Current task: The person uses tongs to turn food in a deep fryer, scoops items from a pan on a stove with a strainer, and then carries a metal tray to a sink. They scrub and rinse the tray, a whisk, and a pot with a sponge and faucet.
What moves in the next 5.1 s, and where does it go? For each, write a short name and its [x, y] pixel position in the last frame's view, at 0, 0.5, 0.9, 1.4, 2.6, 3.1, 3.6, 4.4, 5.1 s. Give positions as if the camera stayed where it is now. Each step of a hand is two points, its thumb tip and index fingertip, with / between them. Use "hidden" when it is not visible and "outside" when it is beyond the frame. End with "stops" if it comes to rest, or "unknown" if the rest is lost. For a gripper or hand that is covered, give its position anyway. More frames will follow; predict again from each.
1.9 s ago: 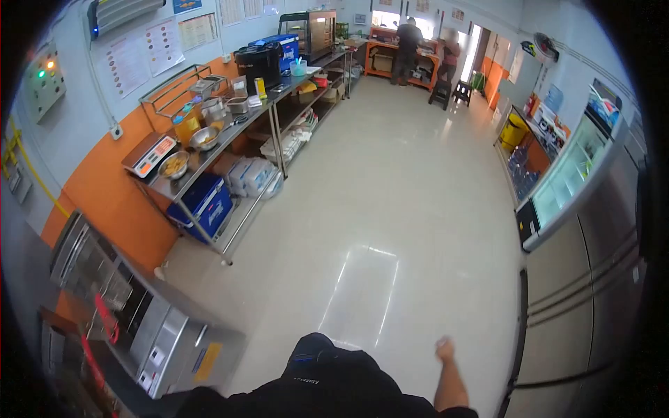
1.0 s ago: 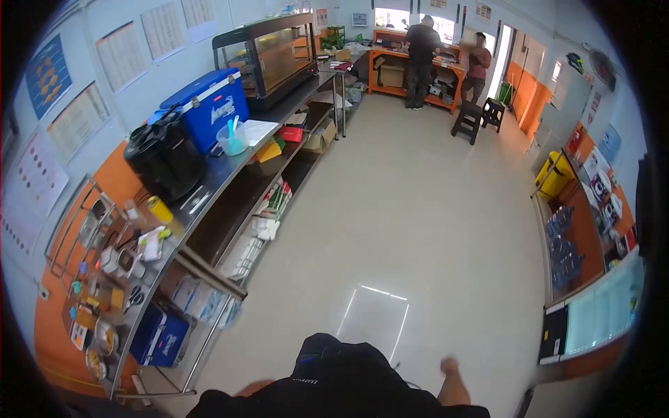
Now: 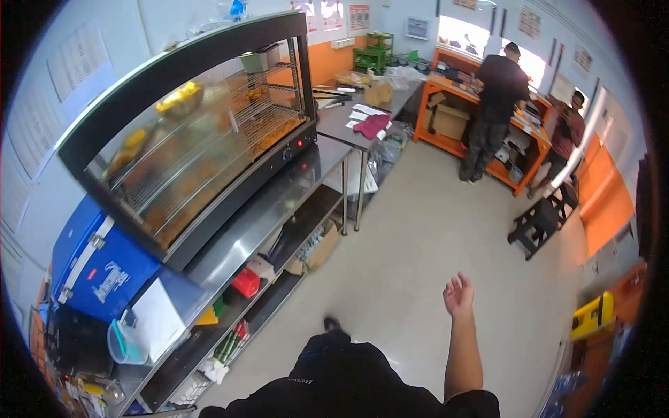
black metal-tipped tongs: [330, 96] [330, 96] [330, 96] [325, 81] [181, 394] [136, 323] [73, 280] [188, 279] hidden
left hand: [274, 376]/[272, 376] [302, 248]/[304, 251] [345, 213]/[345, 220] [372, 237]/[373, 245] outside outside [46, 312]/[44, 307] unknown
right hand: [464, 275]/[459, 273] [377, 126]/[376, 125] [343, 95]/[341, 91] [340, 88]/[340, 87] [217, 416]/[212, 413] [158, 357]/[156, 346] [81, 292]/[78, 281] [194, 304]/[200, 297] [160, 378]/[162, 374]

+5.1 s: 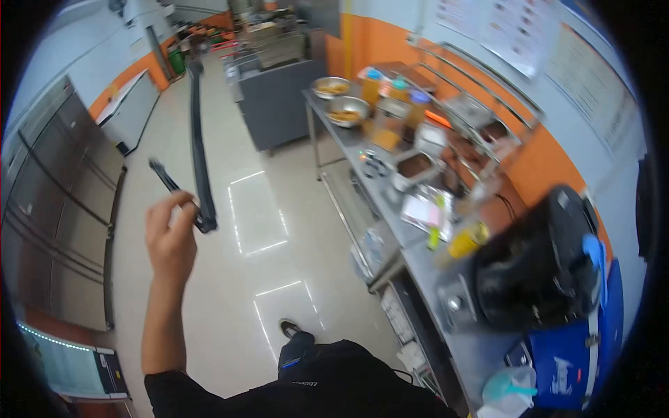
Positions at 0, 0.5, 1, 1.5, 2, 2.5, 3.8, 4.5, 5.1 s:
long black tongs: [191, 172] [230, 137] [180, 102] [204, 64] [227, 39] [240, 42] [243, 41] stops
left hand: [187, 214]/[192, 207] [217, 154]/[222, 148] [180, 108]/[180, 104] [176, 90]/[176, 89] [172, 114]/[173, 115] [182, 84]/[182, 84] [192, 84]/[192, 86] stops
right hand: [453, 382]/[456, 385] [250, 144]/[241, 158] [181, 100]/[179, 105] [197, 71]/[205, 68] [226, 46]/[232, 39] [243, 42]/[246, 42] [243, 42]/[248, 40] [247, 41]/[251, 38] [247, 40]/[253, 38]

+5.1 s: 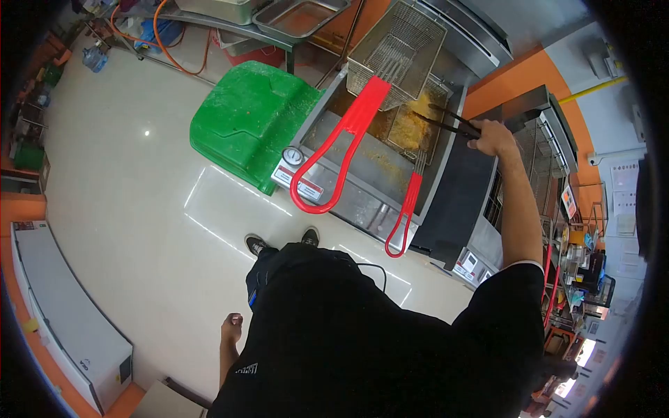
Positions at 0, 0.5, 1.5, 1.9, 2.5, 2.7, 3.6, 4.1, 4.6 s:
long black tongs: [450, 122] [448, 127] [443, 137] [447, 135] [467, 162] [474, 162] [450, 121] [462, 113] [466, 107]
left hand: [240, 317]/[239, 315] [239, 311]/[238, 309] [238, 306]/[236, 304] [239, 307]/[239, 305] [231, 271]/[229, 268] [227, 266]/[225, 261] [238, 301]/[237, 300] stops
right hand: [473, 144]/[476, 123] [474, 149]/[474, 131] [464, 150]/[461, 147] [466, 153]/[475, 163] [464, 196]/[464, 190] [474, 190]/[479, 183] [470, 127]/[463, 118] [487, 128]/[480, 120] [490, 129]/[488, 117]

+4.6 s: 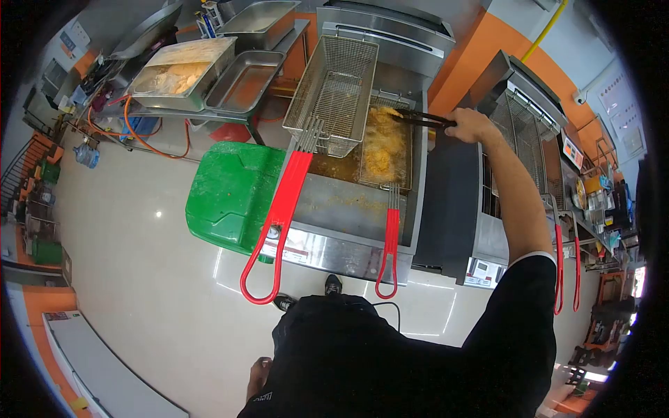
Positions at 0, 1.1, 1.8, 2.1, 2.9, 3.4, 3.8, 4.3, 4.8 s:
long black tongs: [421, 119] [417, 131] [411, 141] [413, 132] [419, 127] [419, 137] [414, 139] [401, 152] [418, 138]
wire fry basket with red handle: [331, 96] [331, 96] [331, 96] [331, 96] [331, 96] [331, 96] [334, 95] [339, 86] [327, 115]
left hand: [269, 359]/[268, 358] [271, 362]/[269, 360] [241, 326]/[245, 324] [223, 232]/[264, 232] [304, 244]/[305, 220] [307, 237]/[307, 218] [304, 238]/[305, 218] [300, 253]/[299, 222] [290, 301]/[289, 267]
right hand: [453, 132]/[448, 119] [443, 146]/[446, 133] [438, 144]/[435, 137] [443, 139]/[442, 136] [447, 135]/[446, 124] [448, 141]/[443, 133] [441, 134]/[437, 131] [432, 150]/[416, 143] [460, 144]/[445, 135]

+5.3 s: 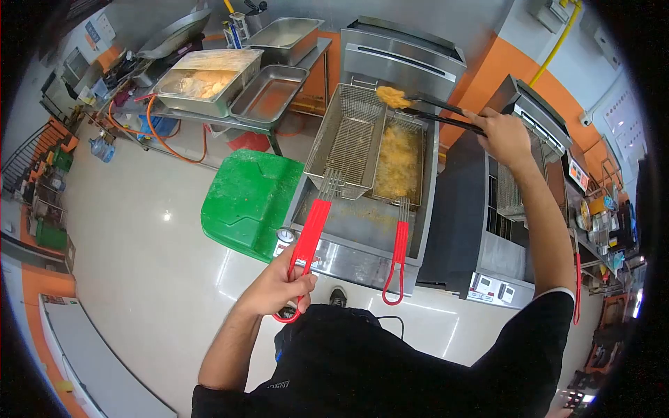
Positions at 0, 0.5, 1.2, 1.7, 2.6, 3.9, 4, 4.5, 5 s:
long black tongs: [441, 113] [393, 129] [428, 182] [426, 176] [438, 165] [418, 152] [419, 152] [424, 148] [419, 146]
breaded fried chicken piece: [392, 97] [349, 134] stops
breaded fried chicken piece: hidden hidden hidden hidden hidden [397, 155] [393, 153] [395, 144] [391, 141]
left hand: [315, 281]/[315, 253] [323, 270]/[323, 251] [331, 244]/[328, 232] [333, 248]/[330, 237] [273, 294]/[274, 285] [268, 363]/[264, 360] stops
right hand: [484, 137]/[468, 113] [435, 137]/[416, 123] [457, 190]/[448, 175] [455, 185]/[447, 175] [468, 174]/[458, 153] [442, 156]/[434, 144] [445, 157]/[436, 144] [450, 154]/[447, 148] [447, 153]/[442, 142]

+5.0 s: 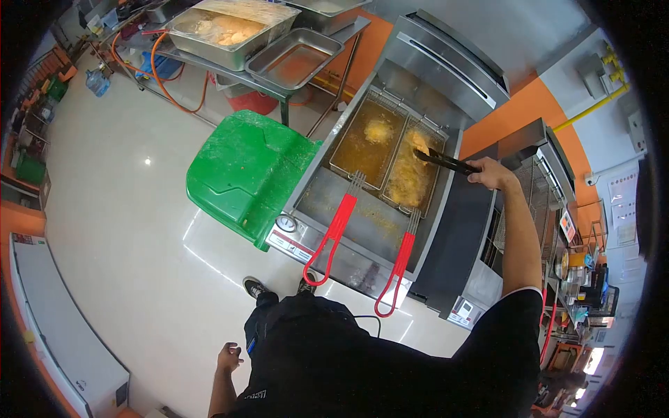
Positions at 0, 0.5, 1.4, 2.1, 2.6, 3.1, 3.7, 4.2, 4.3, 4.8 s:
long black tongs: [445, 162] [400, 155] [440, 157] [435, 147] [443, 155] [453, 156] [441, 147] [441, 158] [443, 161] [434, 140]
breaded fried chicken piece: [419, 148] [365, 153] [363, 162] stops
left hand: [239, 349]/[236, 346] [237, 346]/[234, 343] [240, 361]/[235, 356] stops
right hand: [473, 179]/[469, 165] [433, 168]/[422, 151] [456, 169]/[457, 157] [457, 164]/[459, 144] [467, 172]/[469, 160] [478, 176]/[478, 160] [467, 147]/[464, 142] [472, 169]/[458, 149] [475, 169]/[465, 151] [449, 150]/[456, 155]

